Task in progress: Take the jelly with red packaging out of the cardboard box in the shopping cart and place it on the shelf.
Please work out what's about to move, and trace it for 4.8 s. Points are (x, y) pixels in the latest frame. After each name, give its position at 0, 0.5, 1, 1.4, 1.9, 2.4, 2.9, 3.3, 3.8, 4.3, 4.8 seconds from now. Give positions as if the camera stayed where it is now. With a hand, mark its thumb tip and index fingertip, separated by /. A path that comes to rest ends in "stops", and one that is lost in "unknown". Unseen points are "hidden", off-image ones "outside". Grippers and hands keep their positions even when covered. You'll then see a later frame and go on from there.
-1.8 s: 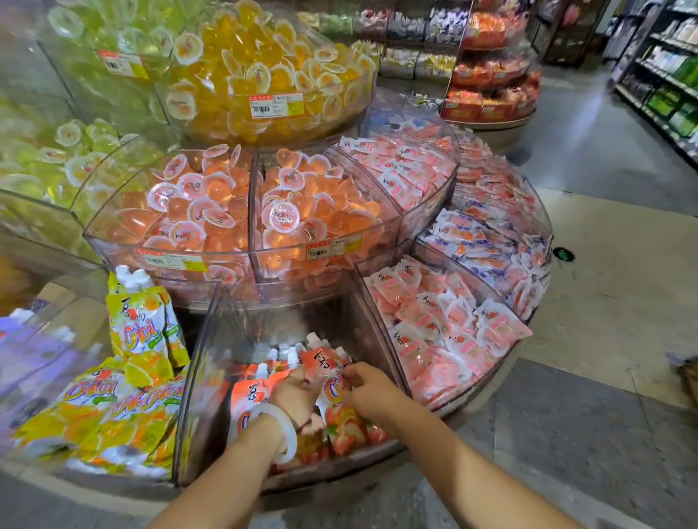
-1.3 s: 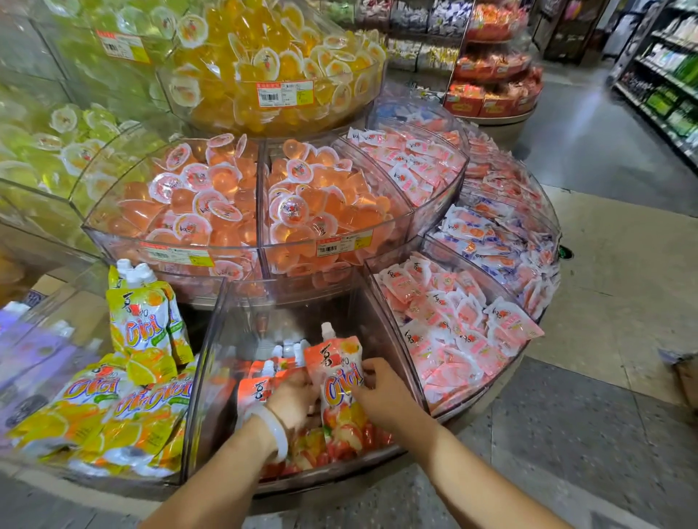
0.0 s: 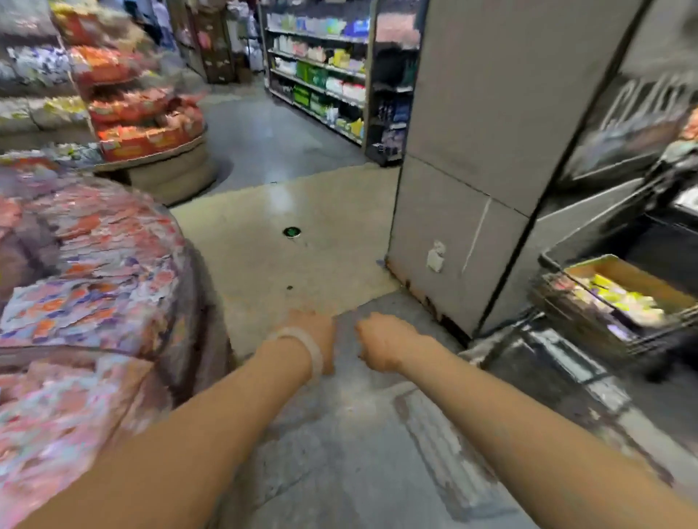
red jelly pouch: hidden hidden (568, 288) (568, 288) (568, 288) (558, 287) (580, 279) (602, 250) (545, 259) (408, 340) outside
red jelly pouch: hidden hidden (590, 308) (590, 308) (590, 308) (594, 308) (611, 289) (634, 256) (580, 248) (434, 306) outside
left hand: (337, 355)/(329, 326) (536, 321)/(532, 294) (569, 254)/(569, 246) (596, 249)/(588, 243) (583, 283)/(577, 280) (586, 289)/(572, 288) (590, 272)/(588, 271) (618, 248)/(613, 241) (561, 255)/(552, 251) (434, 334)/(414, 326) outside
right hand: (364, 349)/(356, 328) (575, 322)/(575, 314) (616, 271)/(617, 272) (632, 266)/(635, 270) (588, 298)/(599, 313) (587, 312)/(596, 309) (608, 288)/(615, 291) (630, 253)/(633, 256) (582, 250)/(573, 246) (439, 313)/(425, 301) outside

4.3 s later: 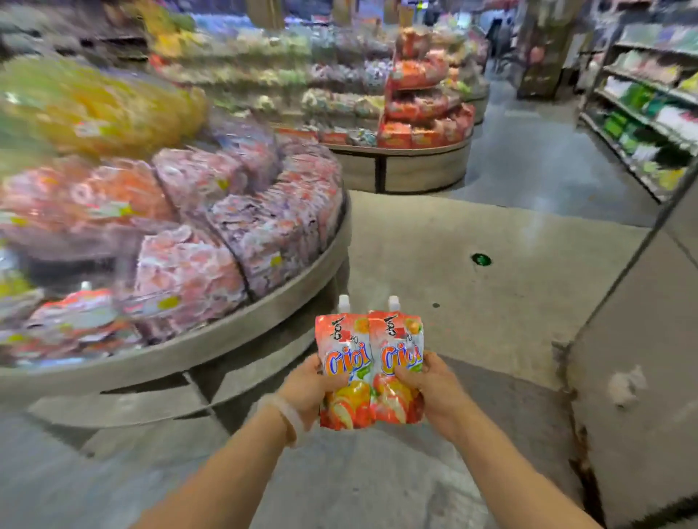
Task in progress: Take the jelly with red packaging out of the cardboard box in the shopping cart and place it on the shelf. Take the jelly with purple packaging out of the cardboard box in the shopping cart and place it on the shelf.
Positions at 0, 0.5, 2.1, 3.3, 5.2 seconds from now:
red jelly pouch: (345, 369) (57, 369) (54, 314) hidden hidden
red jelly pouch: (397, 365) (111, 344) (69, 308) hidden hidden
left hand: (355, 379)/(352, 360) (62, 373)/(62, 354) (39, 316)/(55, 308) (550, 488)/(596, 444) outside
right hand: (390, 373)/(396, 355) (102, 352)/(111, 335) (71, 313)/(77, 306) (570, 522)/(621, 521) outside

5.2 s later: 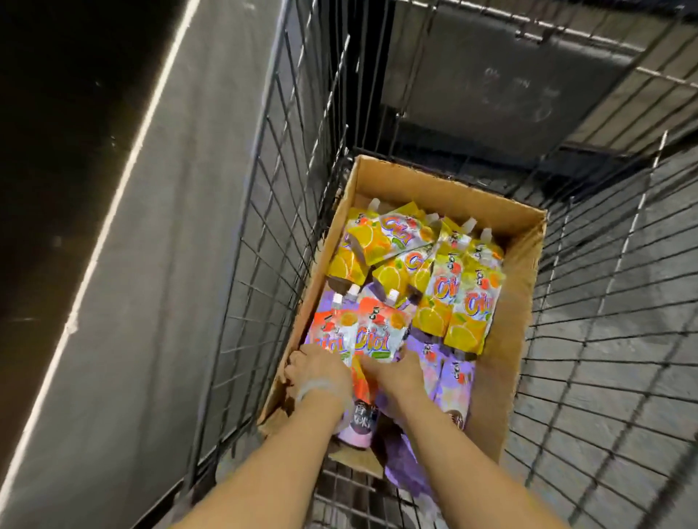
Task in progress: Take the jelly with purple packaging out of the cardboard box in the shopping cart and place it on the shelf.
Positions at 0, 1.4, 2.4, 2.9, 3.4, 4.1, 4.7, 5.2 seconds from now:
red jelly pouch: (376, 340) outside hidden hidden hidden hidden hidden hidden
left hand: (330, 353)/(308, 348) outside unknown
right hand: (352, 355)/(373, 353) outside unknown

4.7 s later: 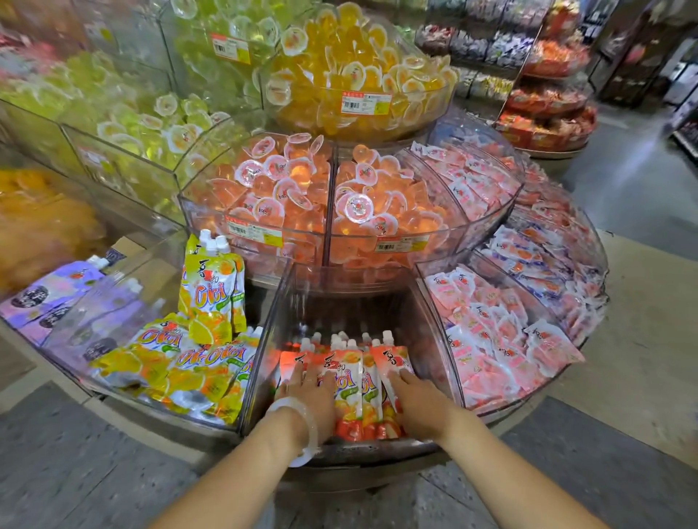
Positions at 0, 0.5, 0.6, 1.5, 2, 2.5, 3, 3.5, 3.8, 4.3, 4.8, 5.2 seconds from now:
left hand: (336, 402)/(329, 363) (355, 408)/(350, 361) (371, 389)/(368, 337) outside outside outside outside outside outside outside outside outside
right hand: (395, 413)/(386, 369) (377, 397)/(373, 374) (386, 375)/(383, 352) outside outside outside outside outside outside outside outside outside

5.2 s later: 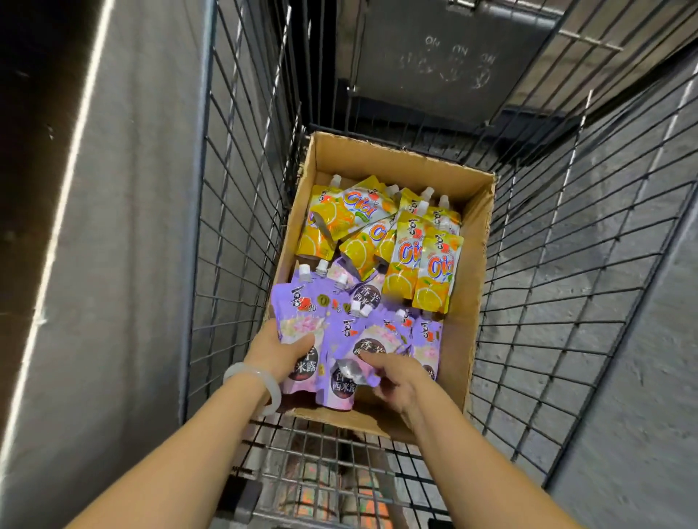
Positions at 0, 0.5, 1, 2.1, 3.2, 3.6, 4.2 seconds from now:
purple jelly pouch: (302, 334) (298, 330) outside hidden hidden hidden hidden
purple jelly pouch: (376, 344) (373, 328) outside hidden hidden hidden hidden
left hand: (312, 337)/(301, 323) (318, 339)/(300, 303) outside unknown
right hand: (354, 359)/(359, 363) (367, 359)/(368, 306) outside unknown

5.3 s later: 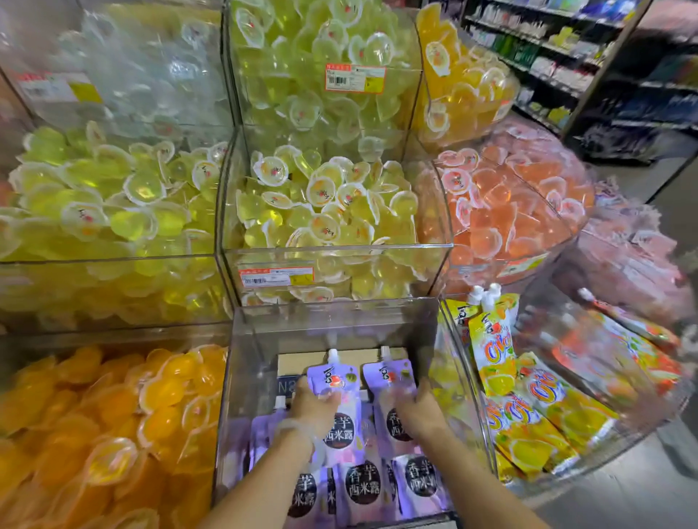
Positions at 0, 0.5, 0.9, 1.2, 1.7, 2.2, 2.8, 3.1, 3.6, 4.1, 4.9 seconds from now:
purple jelly pouch: (335, 411) (352, 408) (358, 406) (362, 405) (362, 405) hidden hidden hidden hidden hidden hidden
left hand: (335, 393)/(308, 381) (364, 417)/(335, 378) (367, 409)/(354, 368) (373, 420)/(368, 387) (479, 373)/(456, 312) outside outside outside outside outside outside
right hand: (396, 401)/(411, 387) (389, 430)/(391, 388) (405, 445)/(391, 391) (404, 433)/(395, 385) (537, 416)/(512, 380) outside outside outside outside outside outside

